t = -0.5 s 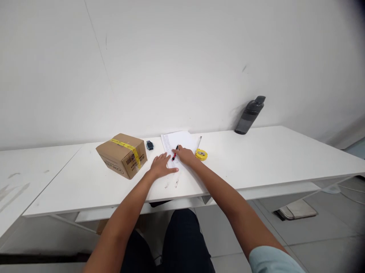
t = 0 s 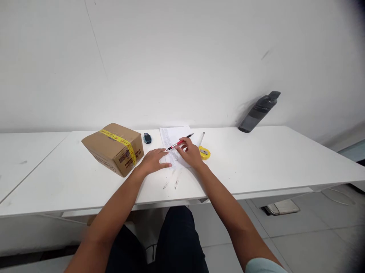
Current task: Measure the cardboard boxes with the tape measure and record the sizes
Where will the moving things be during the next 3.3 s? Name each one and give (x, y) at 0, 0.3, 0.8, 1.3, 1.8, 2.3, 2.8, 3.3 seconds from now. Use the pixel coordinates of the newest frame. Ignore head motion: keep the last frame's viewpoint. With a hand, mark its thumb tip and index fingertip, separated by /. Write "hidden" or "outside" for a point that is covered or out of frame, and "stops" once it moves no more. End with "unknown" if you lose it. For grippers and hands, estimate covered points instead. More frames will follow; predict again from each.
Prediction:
red and black pen: (180, 142) (178, 150) (186, 149) (183, 150) stops
left hand: (171, 165)/(168, 153) (168, 162)/(166, 151) (167, 162)/(166, 151) (166, 161)/(166, 153) (165, 161)/(166, 153) (162, 158)/(165, 152) stops
right hand: (176, 147)/(178, 142) (174, 150)/(177, 153) (175, 148)/(182, 149) (172, 150)/(176, 158) stops

